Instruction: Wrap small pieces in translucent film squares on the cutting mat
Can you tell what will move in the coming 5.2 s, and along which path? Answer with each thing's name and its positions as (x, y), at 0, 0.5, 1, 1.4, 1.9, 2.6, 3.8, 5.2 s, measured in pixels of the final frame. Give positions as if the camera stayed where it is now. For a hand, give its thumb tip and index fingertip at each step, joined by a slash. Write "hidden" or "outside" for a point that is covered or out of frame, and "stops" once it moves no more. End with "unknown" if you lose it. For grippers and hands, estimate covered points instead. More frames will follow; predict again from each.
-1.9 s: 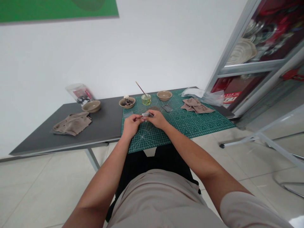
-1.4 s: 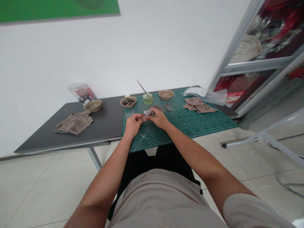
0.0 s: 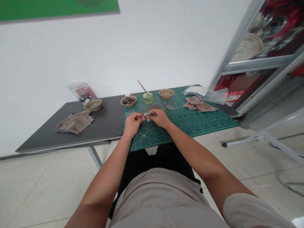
small dark brown piece: (143, 117) (143, 116) (143, 117) (142, 116) (142, 116) (143, 116) (144, 116) (134, 112)
left hand: (144, 119)/(144, 116) (145, 119)/(144, 116) (145, 119)/(144, 116) (146, 118)/(144, 116) (145, 119)/(144, 117) (145, 119)/(144, 117) (145, 119)/(144, 116) (136, 111)/(134, 110)

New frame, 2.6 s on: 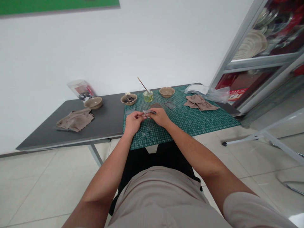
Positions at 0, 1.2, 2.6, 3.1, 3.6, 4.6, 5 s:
small dark brown piece: (143, 115) (144, 114) (134, 110) (142, 112) (145, 119) stops
left hand: (145, 117)/(144, 115) (145, 117)/(145, 114) (136, 109)/(134, 108) (143, 113)/(143, 111) (145, 121)/(148, 118) (146, 121)/(147, 117) (147, 121)/(147, 115)
right hand: (146, 114)/(146, 115) (147, 114)/(146, 115) (145, 115)/(146, 112) (144, 114)/(143, 111) (149, 116)/(149, 114) (148, 120)/(148, 121) (149, 120)/(149, 121)

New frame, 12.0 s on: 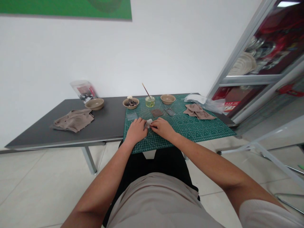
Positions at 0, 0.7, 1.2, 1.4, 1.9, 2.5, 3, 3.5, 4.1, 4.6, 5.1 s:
translucent grey film square: (149, 124) (148, 124) (149, 123) (149, 123) (148, 124) (149, 123) (148, 124) (148, 123) (148, 124) (150, 123) (150, 117)
small dark brown piece: hidden hidden hidden hidden hidden hidden hidden hidden hidden (146, 124) (142, 115)
left hand: (147, 127)/(147, 124) (146, 127)/(147, 124) (147, 127)/(147, 124) (147, 127)/(147, 123) (147, 127)/(147, 124) (147, 127)/(147, 124) (147, 127)/(147, 124) (147, 127)/(147, 124) (147, 127)/(148, 122) (147, 125)/(148, 125) (144, 117)/(143, 116)
right hand: (151, 128)/(150, 129) (151, 126)/(151, 127) (151, 127)/(151, 129) (152, 124)/(152, 126) (151, 126)/(152, 127) (151, 125)/(152, 127) (151, 125)/(151, 126) (150, 126)/(151, 128) (151, 124)/(151, 126) (149, 125)/(149, 119) (151, 117)/(151, 116)

